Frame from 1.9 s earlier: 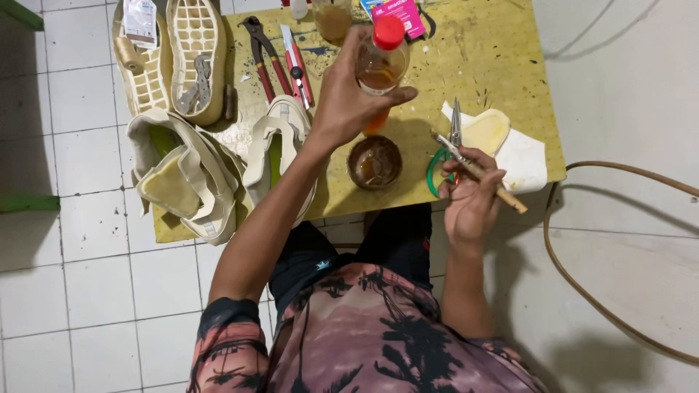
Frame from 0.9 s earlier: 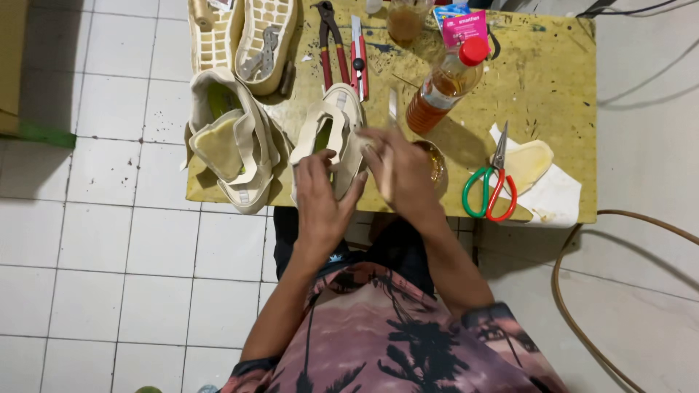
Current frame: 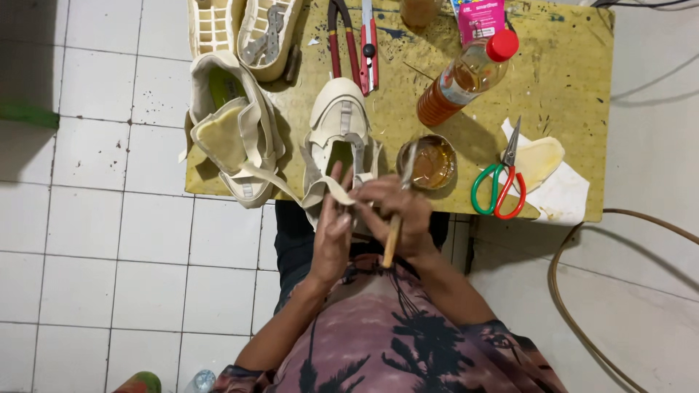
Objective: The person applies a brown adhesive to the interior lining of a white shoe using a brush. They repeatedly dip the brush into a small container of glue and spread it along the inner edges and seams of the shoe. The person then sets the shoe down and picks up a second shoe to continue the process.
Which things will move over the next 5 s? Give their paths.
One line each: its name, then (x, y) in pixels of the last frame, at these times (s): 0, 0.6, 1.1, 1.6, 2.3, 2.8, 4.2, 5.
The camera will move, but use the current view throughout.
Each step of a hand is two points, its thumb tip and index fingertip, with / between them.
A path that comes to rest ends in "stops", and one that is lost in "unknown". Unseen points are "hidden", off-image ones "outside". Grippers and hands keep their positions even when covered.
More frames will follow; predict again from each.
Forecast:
wooden-handled glue brush: (400, 205) (432, 205) (404, 222) (396, 210) (493, 200) (474, 186) (453, 224) (429, 227)
white sneaker with loose side flaps: (340, 153) (355, 171) (358, 153) (326, 146) (334, 175) (348, 170) (377, 174) (379, 186)
left hand: (351, 221)/(341, 170) (353, 215)/(350, 177) (366, 200)/(350, 162) (371, 204)/(334, 159) (370, 196)/(336, 179) (381, 196)/(344, 177) (378, 174)/(366, 163) (378, 176)/(374, 166)
right hand: (357, 211)/(383, 228) (387, 199)/(411, 214) (367, 211)/(386, 233) (364, 200)/(377, 222) (489, 189)/(479, 183) (457, 184)/(454, 177) (427, 227)/(430, 217) (404, 230)/(402, 224)

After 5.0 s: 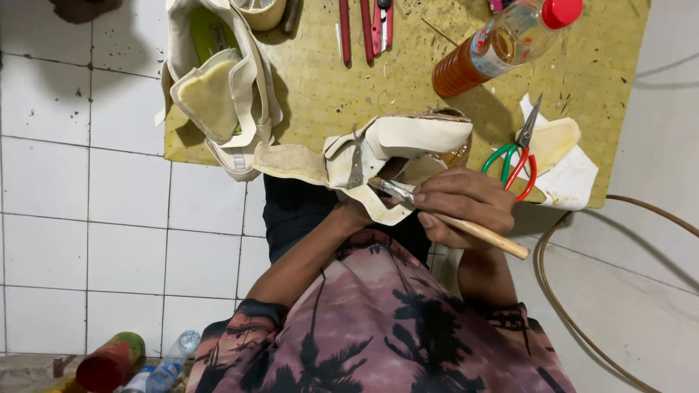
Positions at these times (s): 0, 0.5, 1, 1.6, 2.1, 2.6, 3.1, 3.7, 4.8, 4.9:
wooden-handled glue brush: (450, 218) (455, 223) (448, 209) (452, 200) (460, 199) (452, 182) (503, 200) (473, 168) (541, 191) (550, 203)
white sneaker with loose side flaps: (384, 162) (382, 161) (382, 149) (391, 137) (391, 134) (390, 126) (393, 131) (392, 121) stops
left hand: (386, 152)/(386, 142) (389, 151)/(395, 142) (395, 151)/(406, 144) (403, 152)/(419, 148) (408, 152)/(416, 153) (421, 171)/(413, 159) (384, 177)/(400, 143) (399, 196)/(386, 128) (396, 189)/(395, 126) (391, 189)/(386, 127)
right hand: (422, 220)/(419, 213) (429, 223)/(427, 214) (419, 205)/(424, 197) (423, 195)/(426, 184) (433, 196)/(437, 186) (428, 178)/(430, 171) (486, 201)/(483, 187) (457, 160)/(457, 158) (556, 188)/(534, 197) (561, 205)/(541, 195)

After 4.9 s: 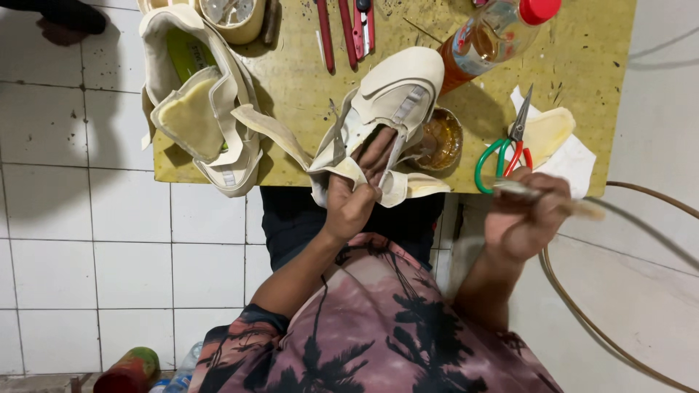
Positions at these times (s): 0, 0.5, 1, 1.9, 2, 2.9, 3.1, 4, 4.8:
wooden-handled glue brush: (546, 199) (436, 199) (438, 191) (442, 191) (452, 194) (442, 215) (429, 224) (472, 163) (523, 163)
white sneaker with loose side flaps: (378, 127) (381, 131) (379, 129) (380, 129) (380, 128) (360, 131) (356, 142) (346, 134) (340, 118)
left hand: (383, 195)/(373, 133) (386, 200)/(374, 139) (388, 201)/(385, 170) (393, 195)/(387, 148) (391, 198)/(379, 140) (385, 237)/(349, 147) (390, 254)/(346, 152) (375, 196)/(334, 146) (363, 193)/(321, 132)
right hand: (556, 200)/(536, 191) (410, 194)/(416, 183) (413, 185)/(419, 178) (417, 181)/(420, 174) (427, 180)/(430, 177) (402, 201)/(432, 216) (396, 210)/(416, 224) (459, 156)/(457, 145) (495, 159)/(483, 171)

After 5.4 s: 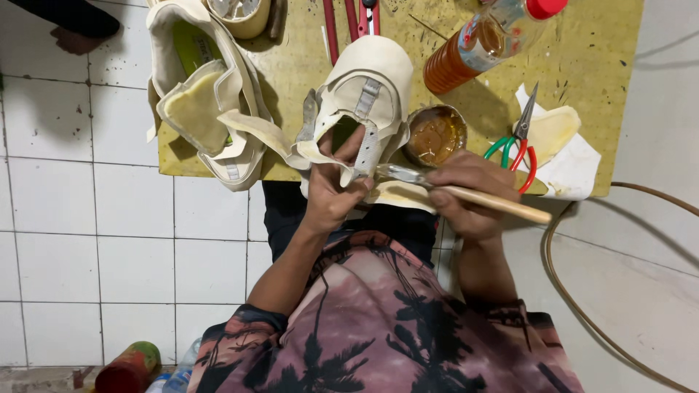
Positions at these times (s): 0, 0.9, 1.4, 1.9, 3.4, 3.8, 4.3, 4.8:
wooden-handled glue brush: (463, 193) (447, 177) (440, 185) (442, 190) (480, 144) (484, 153) (519, 161) (467, 197)
white sneaker with loose side flaps: (355, 118) (358, 120) (361, 120) (360, 119) (362, 106) (363, 104) (367, 109) (368, 111)
left hand: (371, 190)/(333, 125) (371, 195)/(337, 126) (376, 195)/(342, 127) (374, 190)/(344, 130) (373, 178)/(351, 114) (372, 178)/(349, 113) (376, 176)/(366, 131) (381, 175)/(374, 139)
right hand: (429, 196)/(429, 183) (409, 184)/(405, 180) (399, 181)/(397, 179) (408, 185)/(407, 180) (453, 142)/(453, 143) (459, 149)/(459, 149) (494, 155)/(491, 164) (438, 189)/(440, 182)

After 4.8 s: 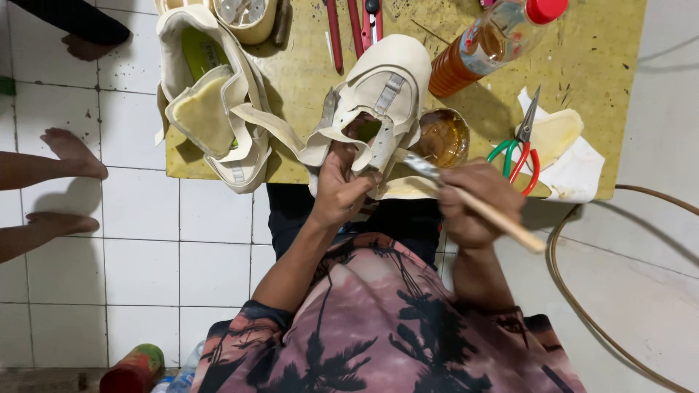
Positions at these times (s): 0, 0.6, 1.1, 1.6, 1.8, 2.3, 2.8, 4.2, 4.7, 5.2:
wooden-handled glue brush: (470, 200) (437, 192) (437, 197) (435, 186) (437, 197) (426, 188) (430, 187) (452, 191) (448, 187) (451, 172)
white sneaker with loose side flaps: (371, 115) (374, 118) (376, 119) (377, 121) (377, 121) (377, 123) (378, 123) (377, 119) (379, 120) (393, 128)
left hand: (384, 178)/(377, 142) (382, 185)/(372, 131) (384, 185)/(369, 126) (381, 187)/(366, 124) (387, 187)/(381, 134) (386, 190)/(377, 134) (388, 188)/(385, 135) (383, 189)/(364, 127) (385, 191)/(370, 134) (376, 181)/(390, 138)
right hand: (441, 192)/(442, 185) (410, 180)/(411, 174) (406, 185)/(409, 180) (405, 174)/(409, 167) (410, 185)/(413, 179) (398, 173)/(399, 163) (401, 170)/(404, 166) (422, 193)/(416, 190) (414, 187)/(411, 184) (405, 173)/(426, 168)

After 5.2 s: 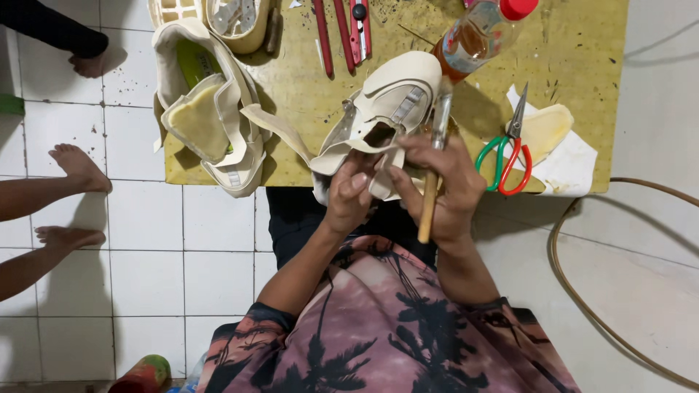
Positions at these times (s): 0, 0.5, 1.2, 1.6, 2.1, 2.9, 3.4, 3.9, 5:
wooden-handled glue brush: (435, 166) (402, 214) (496, 156) (496, 158) (513, 157) (459, 190) (423, 168) (430, 171) (416, 198)
white sneaker with loose side flaps: (379, 127) (373, 122) (369, 120) (366, 121) (371, 124) (369, 133) stops
left hand: (367, 179)/(379, 137) (373, 180)/(375, 138) (325, 181)/(348, 147) (322, 185)/(350, 162) (335, 189)/(354, 198) (345, 205)/(366, 213) (340, 202)/(365, 213) (346, 208)/(366, 215) (342, 208)/(363, 209)
right hand: (391, 169)/(410, 163) (374, 204)/(375, 221) (486, 150)/(476, 146) (479, 148)/(474, 147) (497, 150)/(486, 157) (442, 196)/(439, 189) (388, 170)/(391, 165) (398, 173)/(400, 173) (390, 192)/(390, 186)

